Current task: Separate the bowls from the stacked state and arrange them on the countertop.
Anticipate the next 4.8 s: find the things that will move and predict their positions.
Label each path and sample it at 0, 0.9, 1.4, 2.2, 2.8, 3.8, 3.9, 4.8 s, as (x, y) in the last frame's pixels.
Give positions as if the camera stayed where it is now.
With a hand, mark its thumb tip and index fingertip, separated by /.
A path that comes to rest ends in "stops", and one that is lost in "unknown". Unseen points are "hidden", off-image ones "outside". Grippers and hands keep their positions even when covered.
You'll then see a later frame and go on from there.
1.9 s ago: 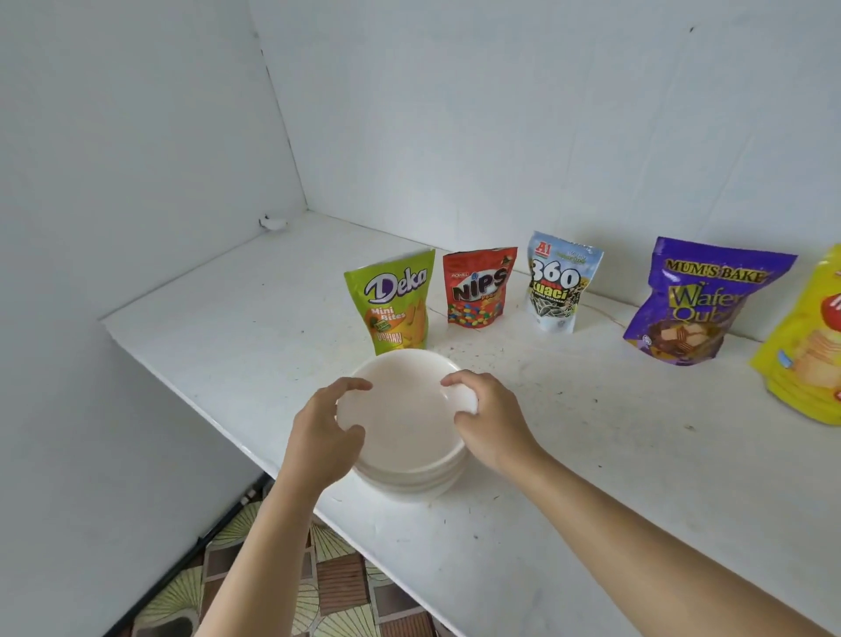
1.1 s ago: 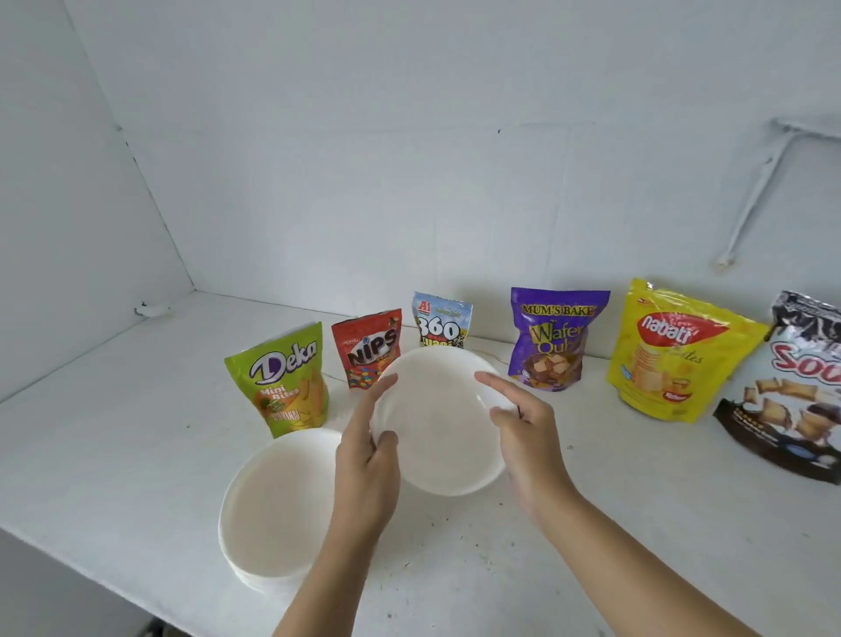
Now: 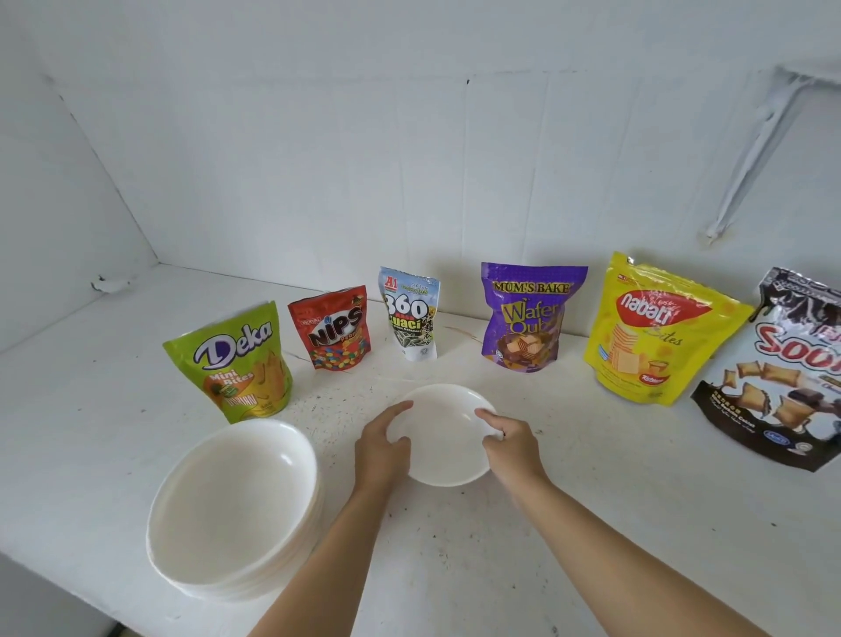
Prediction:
shallow white bowl: (234, 500) (234, 500) (236, 499) (317, 382) (556, 410) (555, 447) stops
left hand: (399, 443)/(412, 401) (240, 416)/(247, 398) (179, 533)/(191, 496) (250, 413)/(264, 349) (493, 404)/(512, 370) (478, 378)/(489, 370) (447, 364)/(456, 361) (182, 526)/(181, 497)
right hand: (496, 443)/(478, 412) (333, 404)/(326, 400) (292, 467)/(288, 444) (405, 376)/(371, 328) (616, 417)/(594, 368) (581, 403)/(578, 377) (561, 391)/(558, 370) (294, 493)/(276, 464)

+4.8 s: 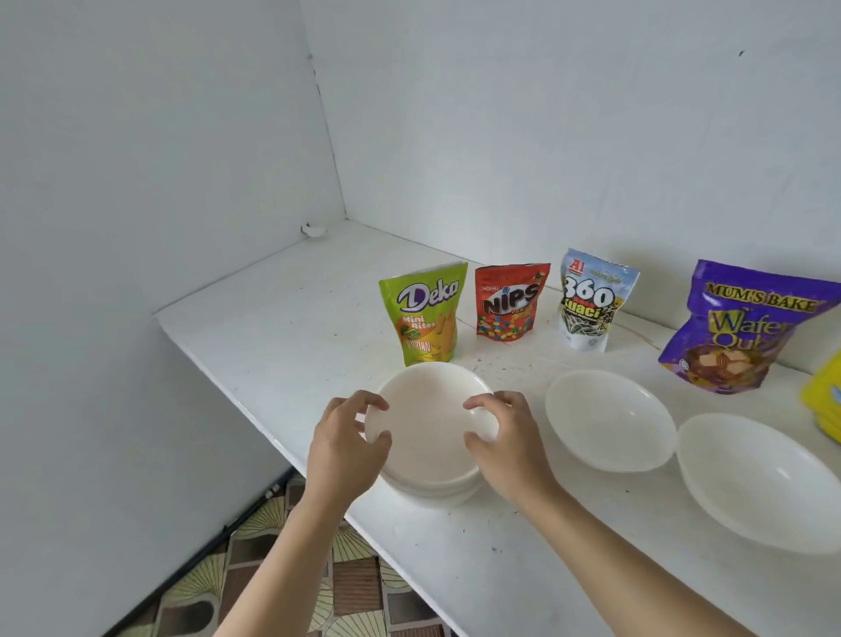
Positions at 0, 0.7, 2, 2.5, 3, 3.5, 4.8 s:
shallow white bowl: (431, 426) (457, 364) outside outside outside stops
deep white bowl: hidden (432, 424) (432, 424) (432, 424) (432, 424) (432, 424) (418, 404)
left hand: (386, 430)/(390, 407) (391, 371)/(404, 330) outside outside (751, 339)/(751, 316) (403, 388)/(410, 372) (351, 408)/(382, 368)
right hand: (474, 434)/(461, 405) (519, 381)/(499, 334) outside outside outside (527, 394)/(517, 381) (482, 412)/(460, 375)

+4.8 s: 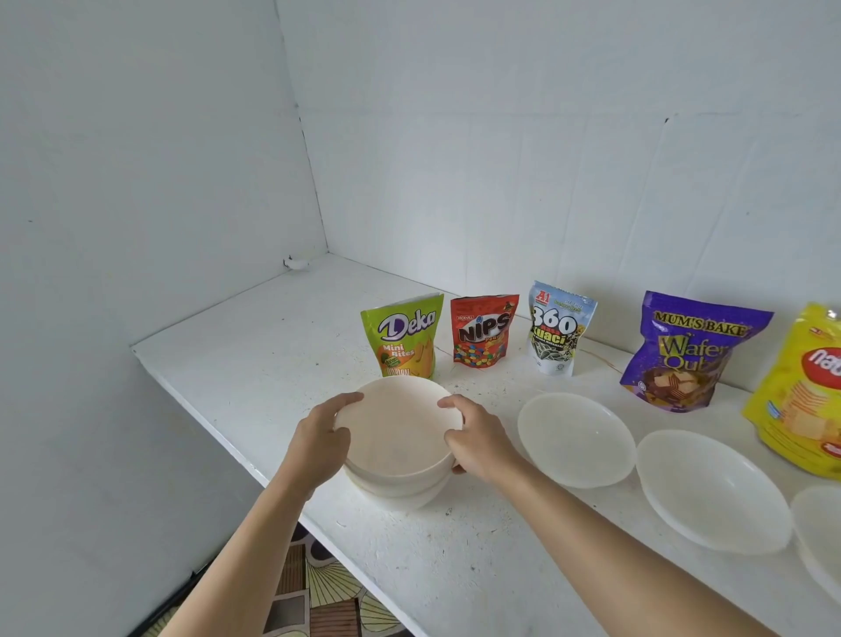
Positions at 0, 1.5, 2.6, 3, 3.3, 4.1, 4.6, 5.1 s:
deep white bowl: (398, 428) (527, 443) (541, 539) stops
deep white bowl: hidden (405, 447) (405, 447) (405, 447) (397, 440) (394, 435) (404, 432) (464, 389)
left hand: (334, 434)/(364, 394) (450, 404)/(479, 386) (481, 469)/(506, 455) (373, 420)/(380, 401) (367, 438)/(367, 420) (333, 454)/(359, 422) (345, 449)/(370, 417) (391, 395)/(423, 362)
right hand: (458, 433)/(438, 399) (599, 456)/(565, 408) (583, 508)/(589, 503) (489, 421)/(490, 426) (426, 425)/(423, 410) (454, 427)/(429, 406) (469, 417)/(435, 391) (531, 395)/(496, 340)

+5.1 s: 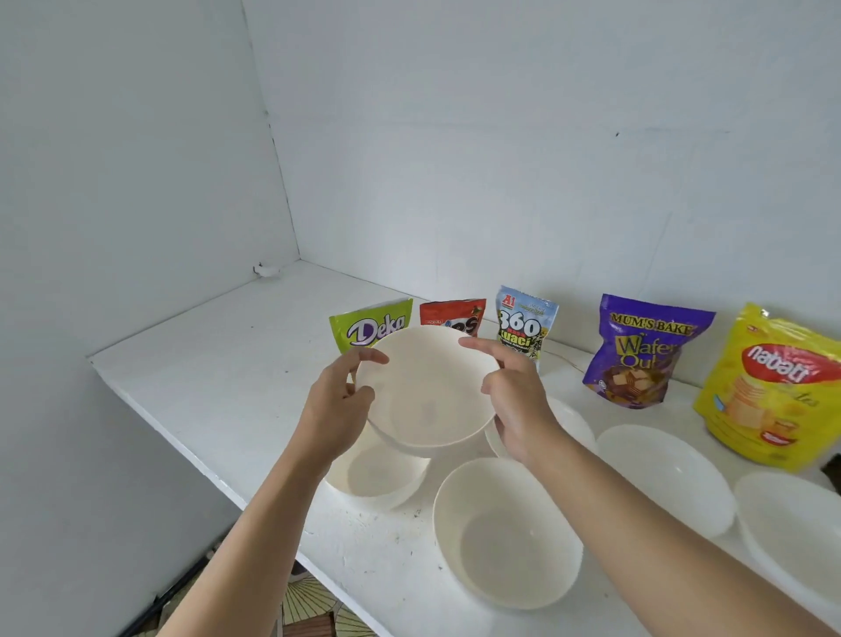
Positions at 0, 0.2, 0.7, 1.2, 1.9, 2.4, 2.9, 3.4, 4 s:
deep white bowl: (427, 389) (490, 392) (682, 510) (685, 613) (665, 602) stops
deep white bowl: (377, 466) (377, 466) (377, 466) (377, 466) (377, 466) (377, 466) (378, 452) (384, 411) (587, 413)
left hand: (357, 398)/(388, 364) (416, 391)/(446, 361) (580, 467)/(622, 453) (608, 537)/(630, 532) (613, 509)/(611, 504) (408, 412)/(412, 408) (333, 441)/(338, 434) (315, 422)/(342, 401) (517, 394)/(551, 380)
right hand: (494, 394)/(460, 342) (552, 396)/(521, 341) (749, 516)/(713, 461) (757, 621)/(725, 567) (735, 564)/(716, 533) (518, 428)/(511, 417) (415, 434)/(407, 423) (434, 411)/(414, 373) (650, 432)/(637, 365)

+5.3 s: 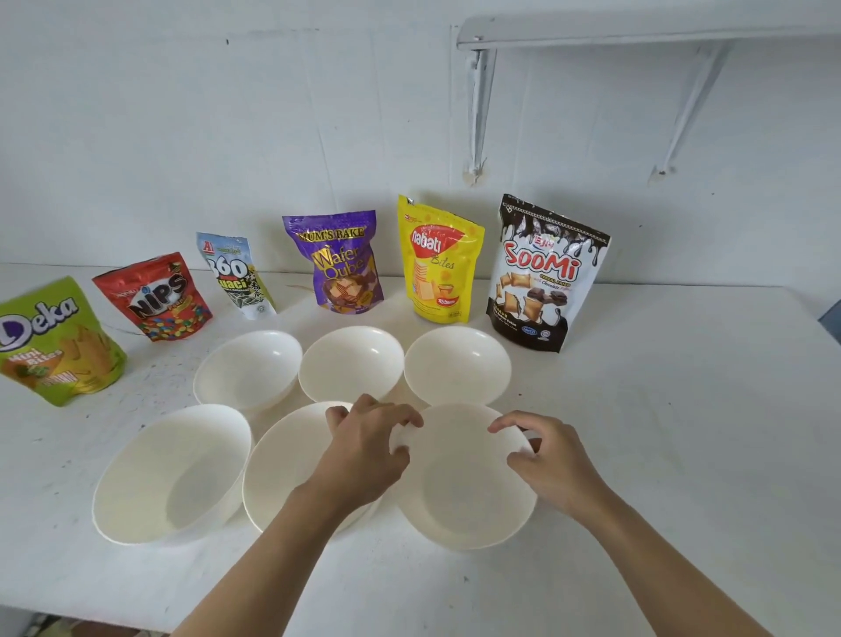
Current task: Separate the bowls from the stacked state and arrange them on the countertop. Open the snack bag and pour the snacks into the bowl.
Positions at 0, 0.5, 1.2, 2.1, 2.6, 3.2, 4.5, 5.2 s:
deep white bowl: (464, 475) (457, 449) (457, 449) (457, 449) (457, 449) (457, 449) hidden hidden
brown and white SooMi snack bag: (543, 274) (543, 274) (544, 277) (554, 267) (497, 231) (228, 324) (15, 408) (22, 412)
left hand: (403, 447)/(421, 421) (452, 349)/(456, 340) (522, 258)/(521, 244) (538, 241)/(531, 223) (483, 200)/(474, 154) (152, 265)/(118, 239) outside outside
right hand: (520, 461)/(488, 433) (526, 347)/(520, 341) (561, 273)/(564, 256) (596, 236)/(597, 232) (547, 181)/(549, 177) (242, 253)/(239, 219) (19, 329)/outside (16, 328)/(7, 317)

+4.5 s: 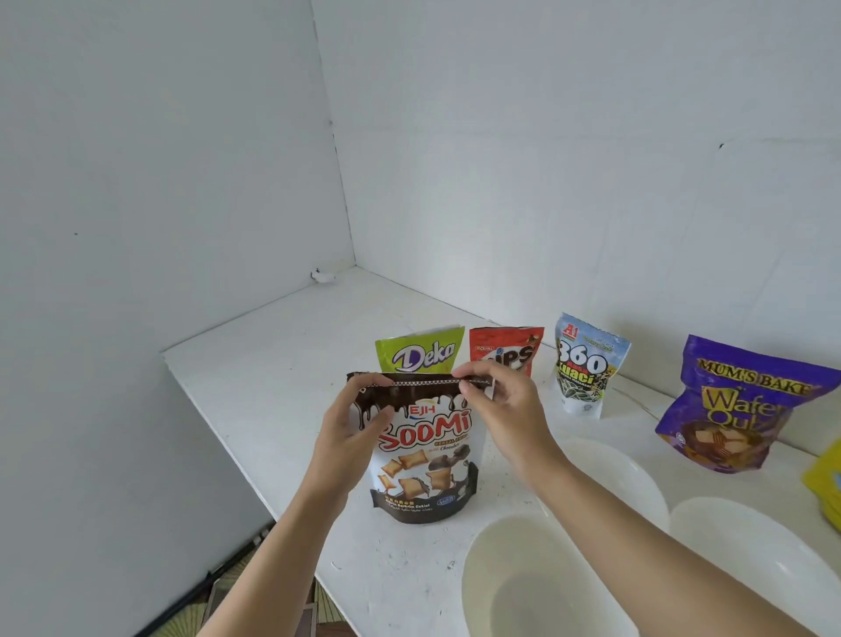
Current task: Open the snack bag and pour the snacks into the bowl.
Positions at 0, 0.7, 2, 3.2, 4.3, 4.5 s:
brown and white SooMi snack bag: (423, 445) (417, 450) (417, 458) (410, 460) (413, 476) (415, 481)
left hand: (389, 408)/(395, 385) (360, 392)/(367, 389) (366, 394)/(375, 383) (364, 404)/(368, 403) (383, 419)/(387, 425) (382, 433)/(389, 428)
right hand: (464, 384)/(454, 375) (458, 380)/(457, 368) (399, 384)/(387, 383) (376, 406)/(377, 394) (402, 424)/(397, 426) (408, 422)/(394, 426)

